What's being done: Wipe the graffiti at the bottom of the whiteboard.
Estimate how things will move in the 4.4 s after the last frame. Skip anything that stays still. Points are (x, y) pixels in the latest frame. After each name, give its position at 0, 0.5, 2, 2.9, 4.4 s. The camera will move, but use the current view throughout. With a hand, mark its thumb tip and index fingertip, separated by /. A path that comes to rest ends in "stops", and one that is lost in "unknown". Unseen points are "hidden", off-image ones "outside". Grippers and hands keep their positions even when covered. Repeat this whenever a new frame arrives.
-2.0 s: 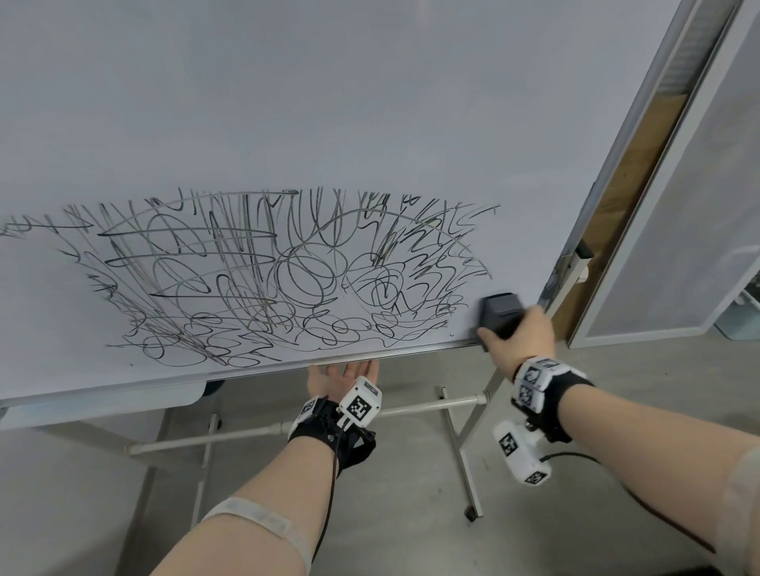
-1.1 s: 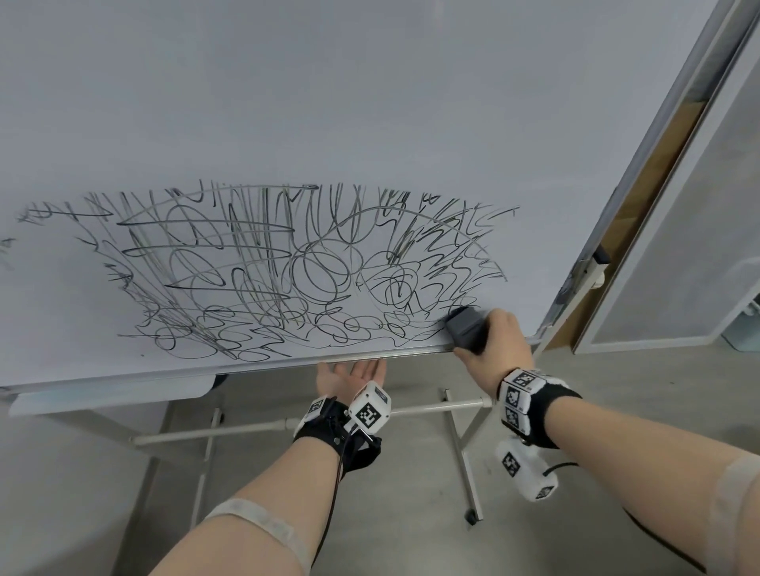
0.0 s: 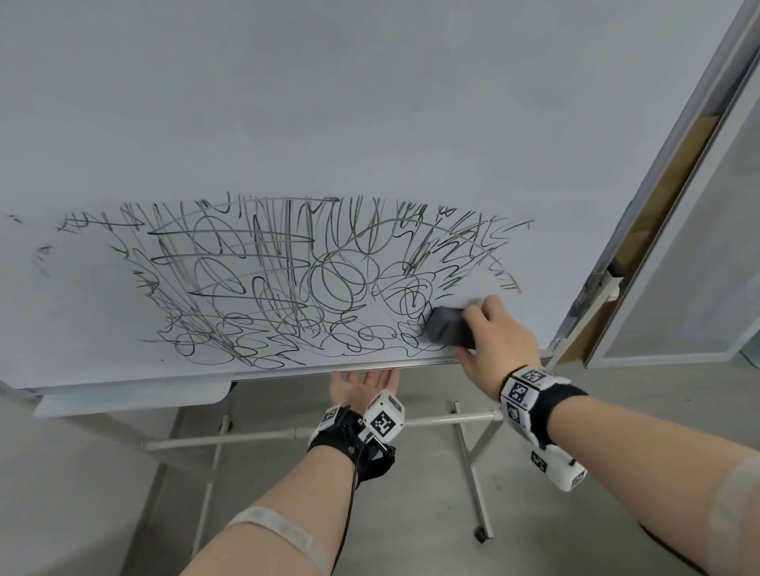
dark gray whiteboard eraser: (450, 328) (450, 298) (404, 224) (509, 247) (429, 350)
right hand: (457, 352)/(466, 324) (464, 327)/(467, 293) (414, 253)/(417, 213) (513, 273)/(526, 234) (457, 352)/(434, 338)

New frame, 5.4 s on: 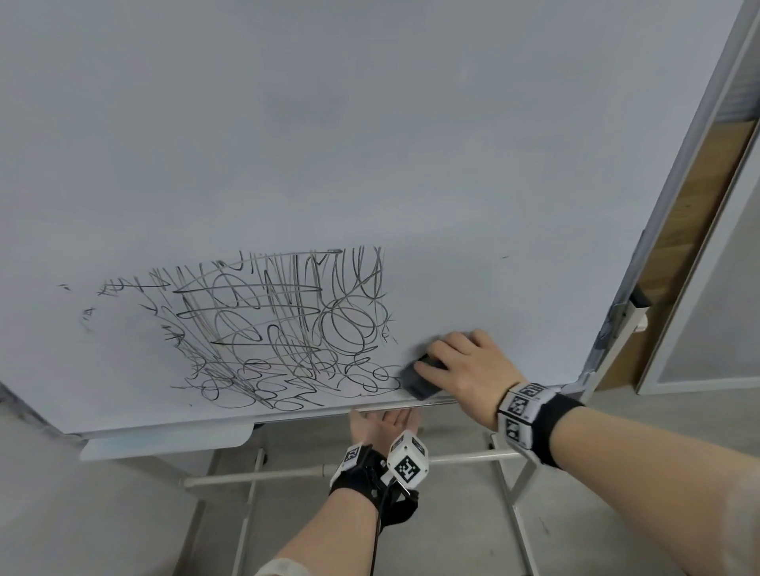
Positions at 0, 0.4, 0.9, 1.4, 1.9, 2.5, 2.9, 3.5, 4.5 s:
dark gray whiteboard eraser: (424, 375) (484, 389) (417, 397) (446, 398) (437, 391) (361, 396) (351, 300) (345, 334) (386, 223)
left hand: (361, 398)/(392, 396) (358, 401)/(381, 403) (359, 404)/(381, 401) (357, 403)/(385, 399) (323, 422)/(350, 413) (291, 408)/(330, 403) (292, 400)/(333, 404) (288, 403)/(329, 407) (287, 392)/(325, 402)
right hand: (450, 375)/(424, 364) (503, 385)/(486, 381) (438, 400)/(421, 390) (471, 390)/(451, 385) (469, 391)/(448, 386) (392, 404)/(367, 390) (366, 318)/(353, 278) (361, 349)/(347, 315) (391, 251)/(394, 201)

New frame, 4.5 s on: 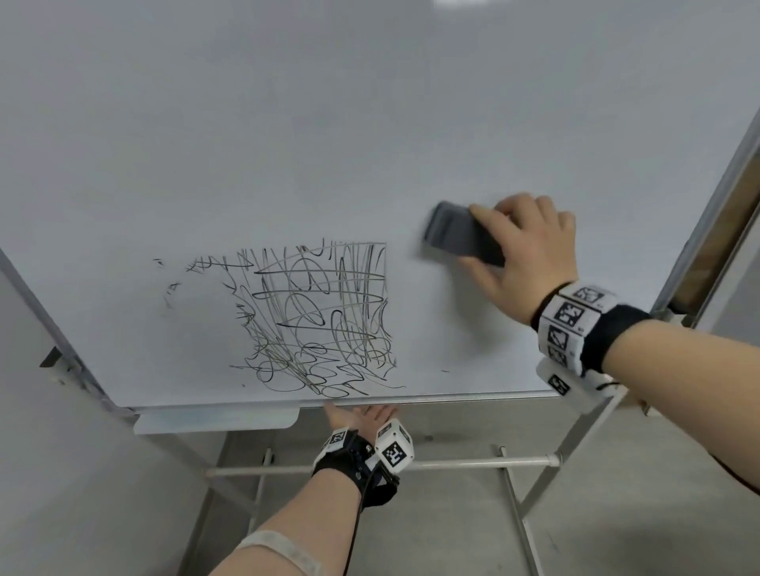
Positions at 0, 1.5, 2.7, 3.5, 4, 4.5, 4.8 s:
dark gray whiteboard eraser: (464, 234) (501, 348) (357, 301) (324, 251) (366, 372) (274, 269) (360, 376)
left hand: (333, 392)/(364, 404) (359, 411)/(374, 406) (360, 399)/(387, 393) (348, 396)/(375, 396) (348, 396)/(377, 388) stops
right hand: (467, 261)/(475, 214) (511, 375)/(512, 337) (378, 321)/(354, 290) (343, 269)/(319, 235) (395, 374)/(363, 361) (303, 281)/(270, 253) (387, 379)/(358, 369)

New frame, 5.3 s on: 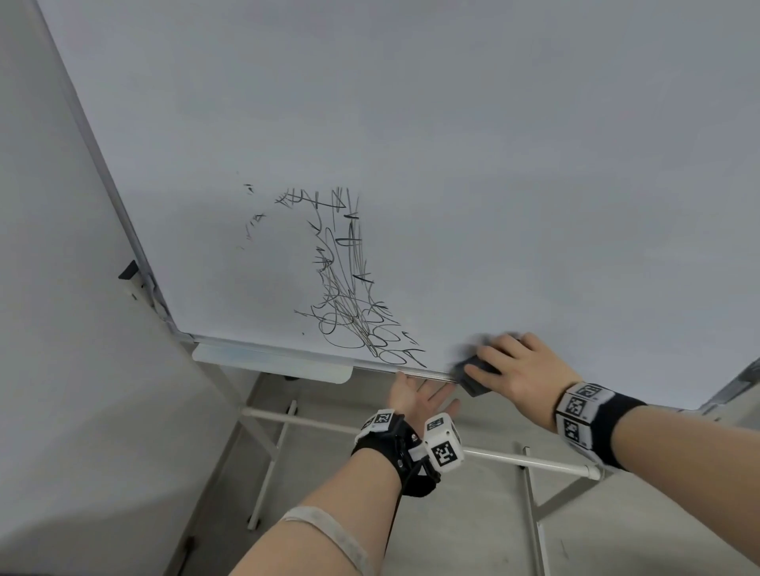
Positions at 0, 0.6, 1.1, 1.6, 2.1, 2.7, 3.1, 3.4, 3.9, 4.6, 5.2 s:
dark gray whiteboard eraser: (475, 374) (480, 380) (400, 360) (340, 201) (381, 358) (326, 215) (360, 344) (406, 345) (391, 347) (373, 345) (333, 331)
left hand: (407, 365)/(435, 365) (402, 371)/(430, 368) (354, 364)/(389, 361) (355, 354)/(382, 360) (366, 367)/(375, 366) (361, 367)/(375, 358) (366, 363)/(382, 355) (357, 361)/(375, 359) (361, 351)/(374, 353) (358, 354)/(378, 348) (346, 359)/(376, 357)
right hand: (509, 379)/(475, 366) (519, 386)/(482, 370) (428, 369)/(396, 352) (364, 220)/(337, 181) (413, 368)/(381, 350) (345, 230)/(323, 194) (386, 371)/(361, 342) (438, 348)/(409, 336) (422, 365)/(410, 367) (413, 363)/(396, 361) (363, 341)/(340, 342)

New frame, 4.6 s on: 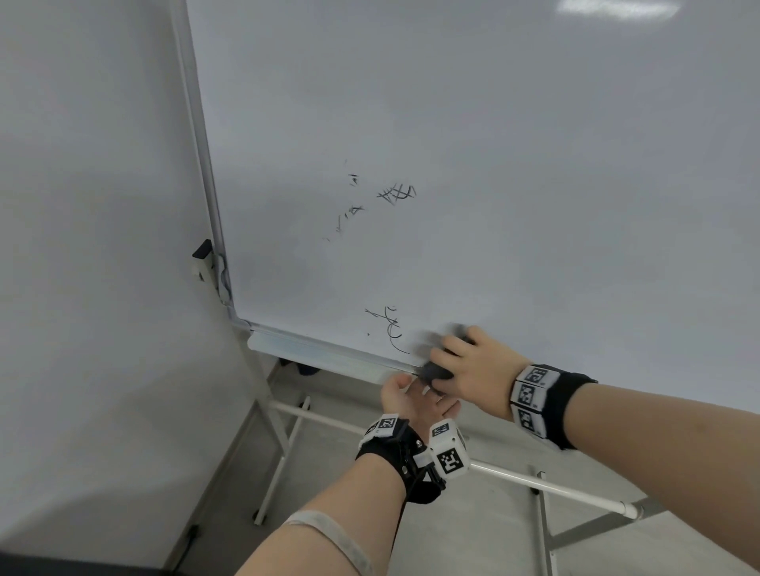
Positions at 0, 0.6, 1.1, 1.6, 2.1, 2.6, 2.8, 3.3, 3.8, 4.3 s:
dark gray whiteboard eraser: (436, 369) (398, 351) (355, 314) (363, 331) (382, 368) (365, 301) (365, 218) (359, 285) (344, 305) (356, 267)
left hand: (418, 376)/(439, 372) (405, 380)/(434, 381) (297, 335)/(346, 332) (287, 346)/(341, 345) (295, 355)/(348, 356) (286, 354)/(341, 350) (290, 348)/(342, 349) (292, 352)/(340, 346) (297, 344)/(343, 339) (287, 345)/(338, 344)
right hand: (480, 395)/(460, 389) (430, 366)/(405, 364) (389, 324)/(364, 324) (394, 339)/(371, 338) (411, 383)/(397, 381) (400, 300)/(367, 300) (397, 229)/(358, 211) (402, 303)/(355, 282) (378, 317)/(345, 306) (388, 289)/(350, 262)

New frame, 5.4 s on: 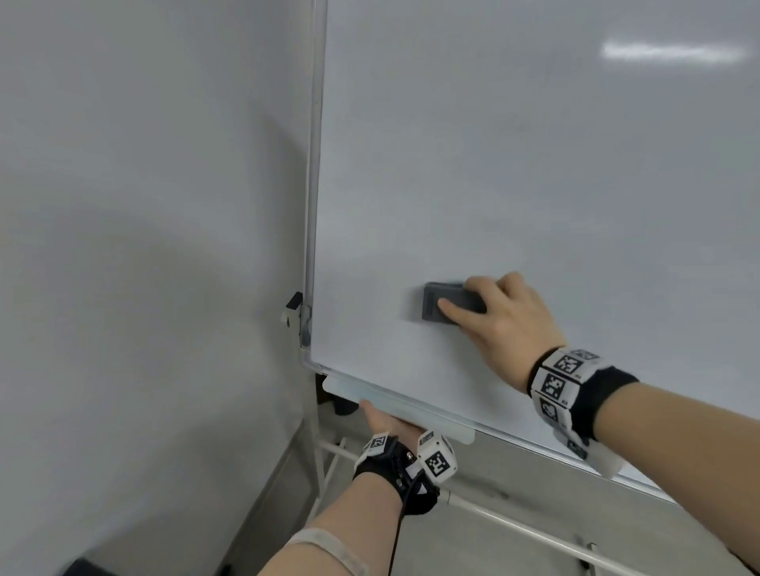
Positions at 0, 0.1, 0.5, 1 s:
dark gray whiteboard eraser: (451, 303) (446, 331) (418, 404) (404, 419)
left hand: (366, 386)/(409, 387) (368, 387)/(409, 386) (360, 404)/(411, 406) (361, 410)/(405, 415)
right hand: (470, 322)/(446, 303) (466, 353)/(440, 332) (429, 430)/(428, 399) (414, 440)/(415, 413)

